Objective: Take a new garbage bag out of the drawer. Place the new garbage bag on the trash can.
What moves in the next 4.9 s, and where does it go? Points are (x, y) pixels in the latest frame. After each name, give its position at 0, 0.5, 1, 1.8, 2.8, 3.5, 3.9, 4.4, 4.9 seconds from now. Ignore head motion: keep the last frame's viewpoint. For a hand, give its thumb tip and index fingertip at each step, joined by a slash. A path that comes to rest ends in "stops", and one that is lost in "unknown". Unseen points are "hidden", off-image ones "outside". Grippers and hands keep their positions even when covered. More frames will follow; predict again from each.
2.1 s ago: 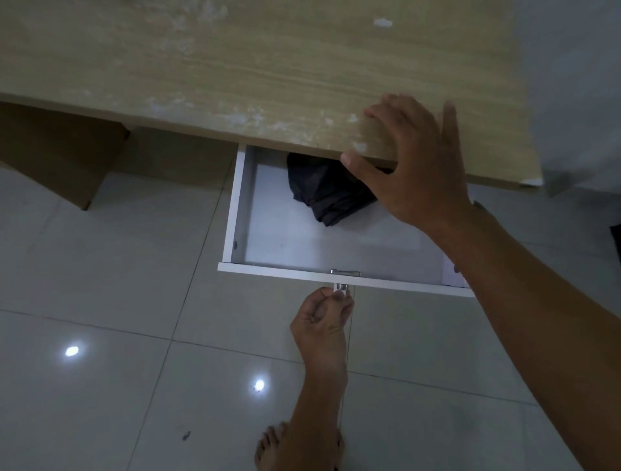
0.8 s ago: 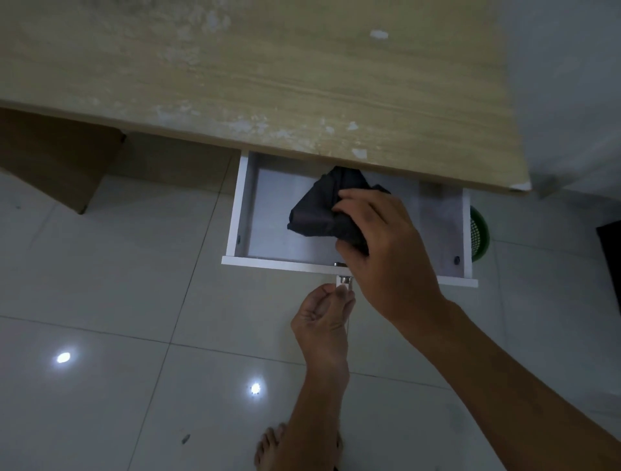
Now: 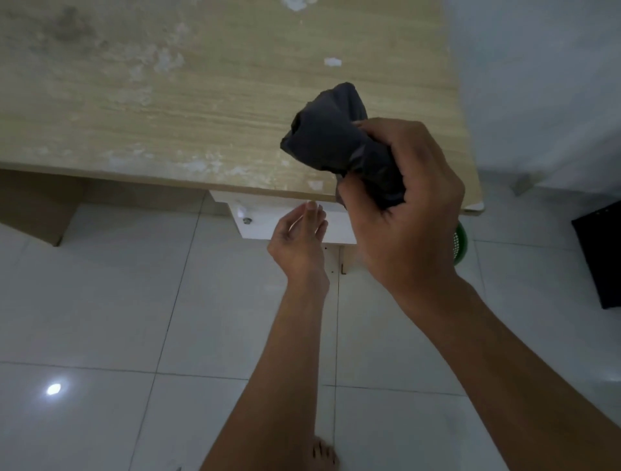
black garbage bag: (342, 146) (404, 142) hidden hidden outside hidden hidden hidden hidden
white desk drawer: (315, 218) (329, 207) (329, 207) hidden hidden hidden hidden hidden hidden
left hand: (318, 211)/(313, 213) (346, 229)/(351, 229) outside unknown
right hand: (359, 172)/(364, 142) (409, 162)/(420, 133) unknown

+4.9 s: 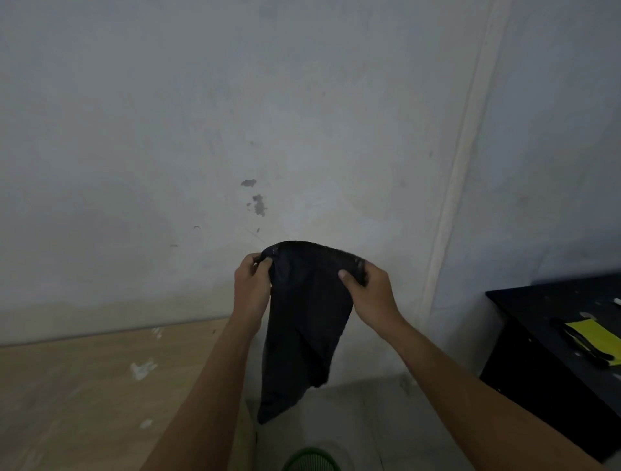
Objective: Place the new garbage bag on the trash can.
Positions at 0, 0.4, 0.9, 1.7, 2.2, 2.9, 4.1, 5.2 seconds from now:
black garbage bag: (303, 319) (347, 345) (321, 353) (281, 336) (289, 344) (284, 350) (295, 373) (308, 398)
left hand: (268, 259)/(275, 259) (308, 252)/(296, 263) (280, 260)/(288, 267) (267, 272)/(270, 259) (303, 262)/(285, 272) (286, 317)/(285, 315) (260, 312)/(255, 330) (295, 378)/(302, 384)
right hand: (342, 271)/(339, 265) (324, 268)/(332, 266) (333, 291)/(340, 260) (334, 278)/(343, 281) (278, 306)/(300, 310) (321, 277)/(326, 288) (341, 336)/(347, 341) (322, 422)/(316, 415)

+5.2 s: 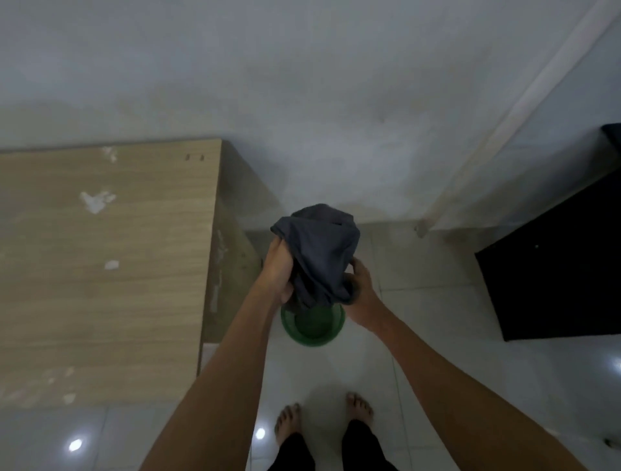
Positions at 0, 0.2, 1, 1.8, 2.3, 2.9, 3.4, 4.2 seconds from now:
black garbage bag: (317, 255) (319, 283) (313, 309) (314, 316) (310, 310) (310, 305) (309, 321) (314, 321)
left hand: (299, 232)/(310, 239) (297, 240)/(310, 247) (307, 283)/(313, 290) (305, 303)/(303, 301) (292, 285)/(290, 290) unknown
right hand: (333, 282)/(327, 276) (345, 280)/(334, 282) (321, 296)/(319, 299) (348, 292)/(345, 297) (331, 292)/(330, 285) (331, 287)/(330, 289) (324, 303)/(325, 290) (342, 331)/(340, 328)

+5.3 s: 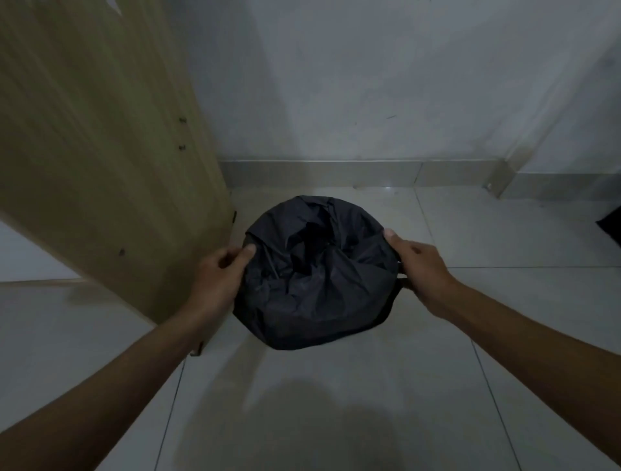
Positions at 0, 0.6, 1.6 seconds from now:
left hand: (252, 241)/(255, 255) (249, 266)/(248, 269) (283, 343)/(288, 341)
right hand: (385, 230)/(381, 259) (381, 263)/(371, 265) (371, 299)/(381, 297)

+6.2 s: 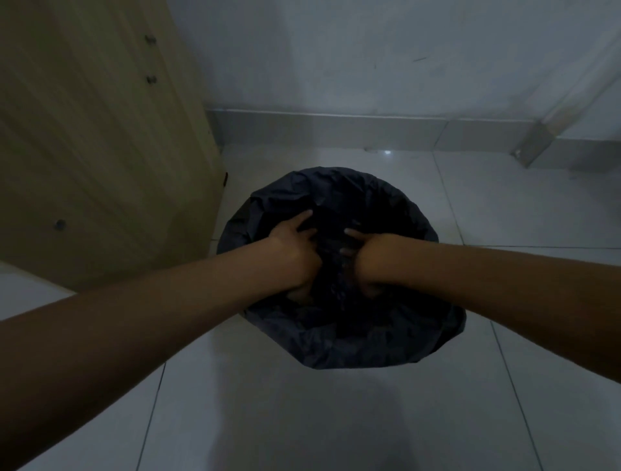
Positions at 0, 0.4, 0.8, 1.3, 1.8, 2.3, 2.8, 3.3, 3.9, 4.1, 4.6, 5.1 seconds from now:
black garbage bag: (336, 270) (335, 270) (338, 271) (338, 284) (338, 281) (343, 270) (338, 266) (341, 278) (343, 275) (339, 269) (346, 267) (347, 288)
left hand: (311, 258)/(310, 222) (306, 175)/(309, 166) (252, 163)/(267, 178) (236, 254)/(264, 261) (252, 289)/(257, 294) (250, 278)/(264, 276) (222, 309)/(235, 314) (279, 364)/(275, 350) (305, 378)/(304, 337) (283, 376)/(289, 356) (491, 366)/(490, 298) (505, 284)/(500, 260)
right hand: (363, 286)/(347, 273) (350, 185)/(332, 172) (407, 152)/(391, 153) (441, 229)/(405, 242) (421, 293)/(405, 295) (450, 259)/(427, 255) (468, 273)/(435, 285) (454, 313)/(439, 326) (426, 330)/(400, 308) (427, 338)/(412, 336) (434, 289)/(420, 283) (445, 262)/(425, 262)

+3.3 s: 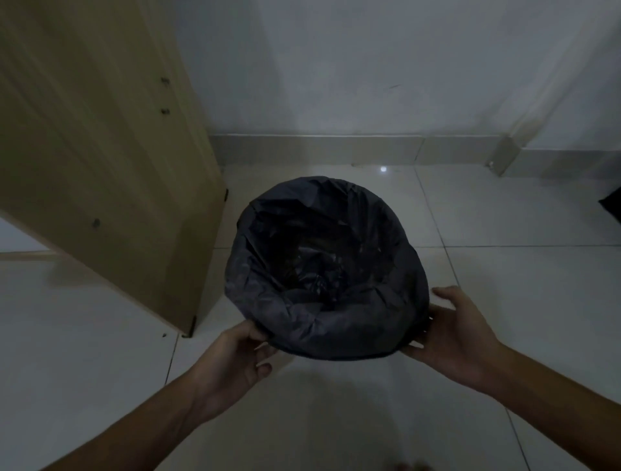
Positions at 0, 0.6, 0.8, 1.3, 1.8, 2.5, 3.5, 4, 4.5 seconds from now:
black garbage bag: (325, 269) (327, 267) (324, 263) (327, 256) (329, 276) (315, 265) (306, 277) (322, 274) (324, 283)
left hand: (272, 343)/(269, 332) (294, 352)/(294, 320) (277, 357)/(283, 340) (437, 321)/(437, 270) (452, 260)/(452, 244) (385, 221)/(380, 227) (381, 164)/(378, 172) (223, 225)/(236, 228) (246, 268)/(259, 276)
right hand: (424, 296)/(411, 308) (403, 314)/(380, 297) (404, 322)/(392, 321) (409, 278)/(398, 274) (420, 256)/(404, 257) (406, 244)/(389, 251) (405, 271)/(396, 265) (294, 174)/(279, 169) (257, 221)/(244, 214)

